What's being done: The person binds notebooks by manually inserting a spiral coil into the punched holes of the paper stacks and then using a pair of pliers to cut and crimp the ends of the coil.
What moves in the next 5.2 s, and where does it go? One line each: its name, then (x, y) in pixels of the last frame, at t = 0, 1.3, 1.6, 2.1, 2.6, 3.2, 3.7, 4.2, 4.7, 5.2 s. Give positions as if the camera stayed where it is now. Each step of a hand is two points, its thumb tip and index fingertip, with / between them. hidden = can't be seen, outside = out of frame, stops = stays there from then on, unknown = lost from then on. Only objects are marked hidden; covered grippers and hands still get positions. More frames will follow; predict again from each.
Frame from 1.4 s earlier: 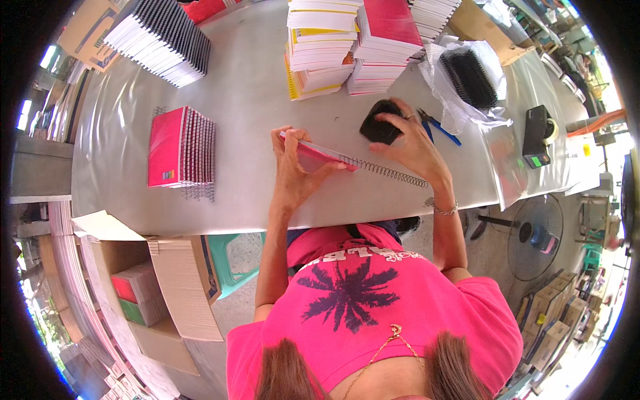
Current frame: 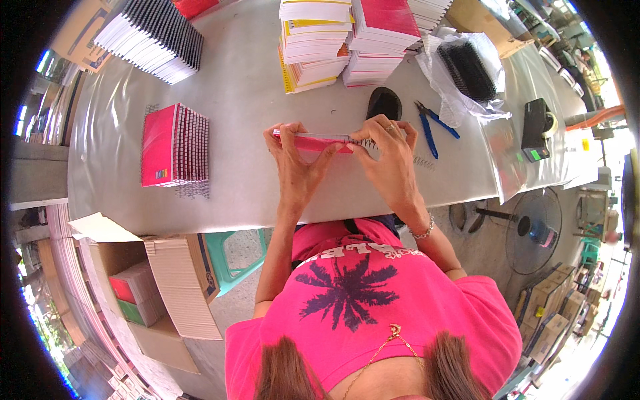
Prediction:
pink notebook: (318, 144) (318, 144) (318, 144) (316, 144) (315, 144) (311, 150) (303, 151) (306, 152) (297, 150) (327, 140)
black spiral coil: (385, 149) (382, 144) (380, 148) (379, 146) (378, 146) (376, 165) (357, 163) (346, 160) (323, 153) (335, 131)
black rubber pad: (384, 105) (384, 105) (384, 105) (384, 105) (384, 105) (373, 119) (357, 154) (356, 147) (334, 148) (352, 112)
left hand: (336, 147)/(303, 131) (336, 147)/(305, 130) (338, 148)/(305, 130) (335, 148)/(305, 130) (337, 150)/(307, 127) (332, 157)/(278, 115) (331, 159)/(278, 113) (331, 160)/(282, 119) (323, 159)/(285, 120) (314, 141)/(292, 126)
right hand: (352, 146)/(357, 137) (348, 147)/(352, 138) (352, 147)/(358, 138) (349, 145)/(353, 137) (345, 145)/(347, 142) (378, 143)/(369, 125) (368, 177)/(354, 152) (375, 163)/(352, 147) (342, 169)/(329, 145) (392, 120)/(400, 101)

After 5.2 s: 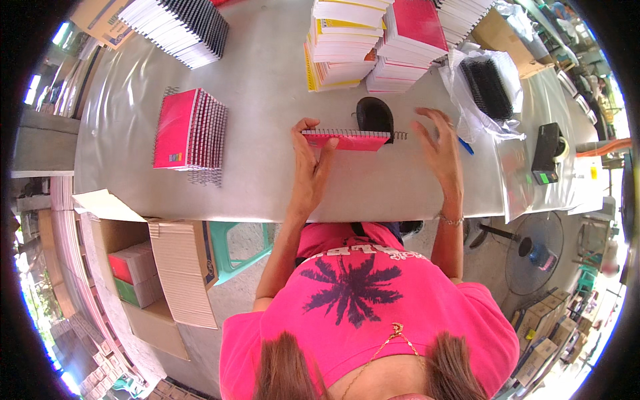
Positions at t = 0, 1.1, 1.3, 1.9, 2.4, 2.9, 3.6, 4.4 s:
pink notebook: (346, 141) (354, 140) (356, 138) (359, 138) (246, 101) (153, 122) (186, 129) (175, 126)
black spiral coil: (355, 133) (362, 131) (360, 128) (359, 125) (230, 72) (161, 103) (197, 121) (190, 125)
blue-handled pliers: (459, 140) (335, 172) (332, 171) (344, 187) (451, 136) (450, 140) (457, 138) (451, 140)
pink notebook: (417, 23) (417, 23) (417, 23) (417, 23) (417, 23) (417, 23) (417, 23) (434, 20)
left hand: (334, 140)/(313, 123) (324, 146)/(326, 133) (320, 147)/(324, 134) (320, 154)/(324, 137) (206, 123)/(196, 109) (131, 82)/(152, 62) (194, 86)/(209, 83) (328, 78)/(343, 60)
right hand: (411, 129)/(421, 111) (334, 175)/(339, 152) (333, 175)/(335, 151) (343, 170)/(334, 167) (445, 133)/(452, 120) (443, 136)/(448, 121) (445, 121)/(450, 112) (443, 34)/(441, 34)

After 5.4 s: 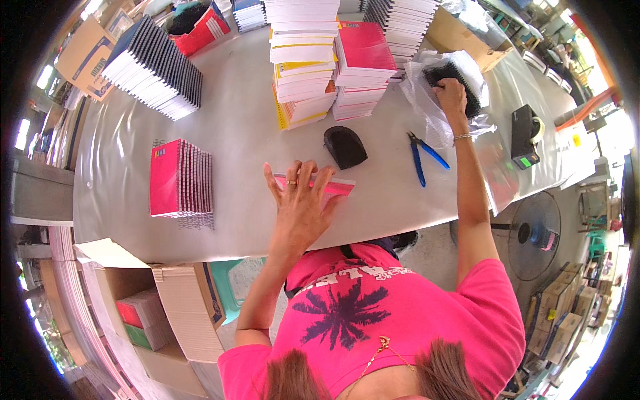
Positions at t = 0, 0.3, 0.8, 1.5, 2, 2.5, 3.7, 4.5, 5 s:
black rubber pad: (345, 147) (345, 147) (345, 147) (345, 147) (345, 147) (345, 147) (363, 173) (349, 180) (367, 164)
black spiral coil: hidden hidden (391, 159) (383, 175) (375, 170) (373, 165) (375, 191) (375, 203) (364, 186)
left hand: (334, 196)/(327, 180) (358, 190)/(331, 176) (355, 185)/(335, 174) (352, 186)/(334, 175) (340, 183)/(329, 169) (332, 179)/(321, 159) (331, 190)/(293, 167) (329, 191)/(293, 169) (333, 183)/(294, 164)
right hand: (434, 86)/(438, 82) (455, 77)/(454, 72) (383, 163)/(376, 155) (374, 181)/(370, 172) (363, 175)/(367, 168) (357, 167)/(357, 163) (377, 174)/(358, 170) (368, 188)/(349, 182) (368, 192)/(361, 172)

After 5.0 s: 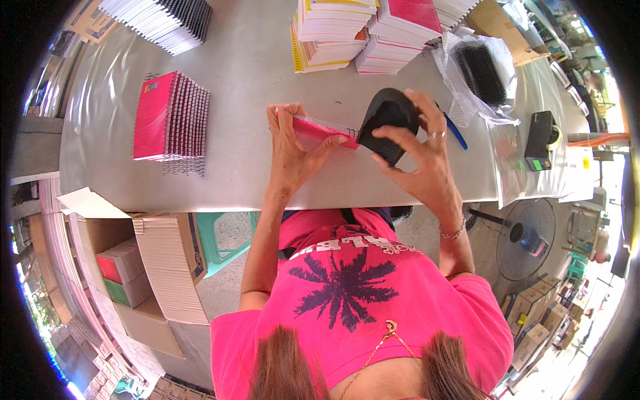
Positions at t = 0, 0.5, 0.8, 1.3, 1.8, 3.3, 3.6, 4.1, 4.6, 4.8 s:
black rubber pad: (388, 125) (383, 141) (382, 143) (406, 107) (372, 125) (368, 145) (359, 134) (355, 120) (349, 141) (343, 140)
pink notebook: (322, 133) (325, 133) (324, 133) (322, 131) (318, 133) (315, 138) (312, 134) (319, 134) (310, 135) (308, 134)
black spiral coil: (380, 148) (386, 145) (390, 143) (396, 141) (390, 151) (380, 171) (369, 159) (364, 149) (362, 158) (353, 154)
left hand: (343, 139)/(303, 112) (342, 135)/(303, 109) (342, 135)/(303, 110) (348, 142)/(306, 108) (348, 148)/(310, 117) (339, 146)/(307, 115) (338, 148)/(309, 118) (340, 148)/(312, 118) (345, 153)/(301, 105) (346, 152)/(297, 98)
right hand: (383, 156)/(381, 132) (385, 168)/(375, 153) (385, 171)/(374, 157) (405, 135)/(402, 111) (375, 138)/(373, 132) (391, 172)/(373, 148) (372, 163)/(366, 142) (363, 146)/(362, 131) (367, 163)/(360, 140) (354, 160)/(353, 136)

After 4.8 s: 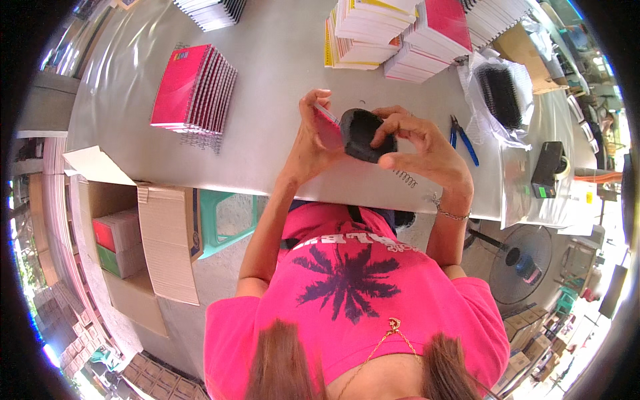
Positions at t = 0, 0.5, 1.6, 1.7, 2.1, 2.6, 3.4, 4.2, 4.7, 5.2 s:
black rubber pad: (367, 136) (359, 110) (393, 100) stops
blue-handled pliers: (459, 134) (459, 134) (463, 143) (470, 145) (380, 152) (350, 160) (343, 156) (449, 129) (457, 139) (457, 139)
pink notebook: (329, 128) (345, 135) (364, 124) (365, 125) (362, 141) (369, 131) (366, 126) (174, 57) (171, 85) (174, 84)
black spiral coil: (372, 153) (366, 140) (366, 112) (365, 108) (375, 127) (375, 123) (363, 115) (145, 50) (152, 77) (158, 80)
left hand: (363, 150)/(323, 91) (362, 151)/(326, 93) (347, 120)/(347, 108) (348, 121)/(347, 106) (350, 137)/(336, 89) (347, 131)/(353, 121) (335, 134)/(342, 122) (143, 81)/(141, 75) (144, 98)/(148, 102) (151, 102)/(150, 106)
right hand: (374, 157)/(375, 134) (365, 142)/(369, 129) (454, 146)/(473, 140) (458, 143)/(475, 137) (366, 162)/(386, 133) (342, 174)/(359, 145) (339, 170)/(353, 146) (441, 135)/(453, 123) (466, 95)/(467, 89) (465, 21)/(463, 19)

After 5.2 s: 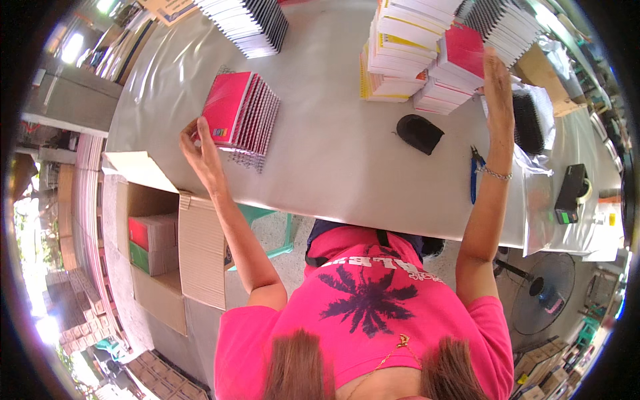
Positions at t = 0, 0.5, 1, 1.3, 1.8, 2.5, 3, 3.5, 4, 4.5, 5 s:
black rubber pad: (420, 133) (420, 133) (420, 133) (420, 133) (420, 133) (420, 133) (420, 133) (420, 133) (420, 133) (416, 142) (406, 148)
pink notebook: (465, 50) (473, 49) (440, 136) (382, 141) (366, 144) (367, 149) (365, 149) (367, 144) (362, 143) stops
black spiral coil: hidden hidden hidden hidden hidden (439, 154) (433, 154) (434, 153) (419, 160) (418, 172) (411, 186)
left hand: (200, 119)/(197, 122) (260, 88)/(238, 79) (421, 123)/(441, 110) (361, 134)/(372, 128) (382, 157)/(369, 134) (396, 153)/(376, 137) (393, 154)/(376, 138) (391, 152)/(377, 133) (383, 151)/(357, 129) (379, 158)/(354, 128) (378, 159)/(350, 127)
right hand: (484, 52)/(484, 49) (479, 56)/(482, 56) (445, 137)/(442, 119) (499, 112)/(502, 105) (509, 109)/(509, 104) (423, 153)/(421, 140) (409, 154)/(412, 143) (407, 152)/(412, 144) (410, 149)/(408, 141) (420, 164)/(413, 136) (406, 166)/(401, 150)

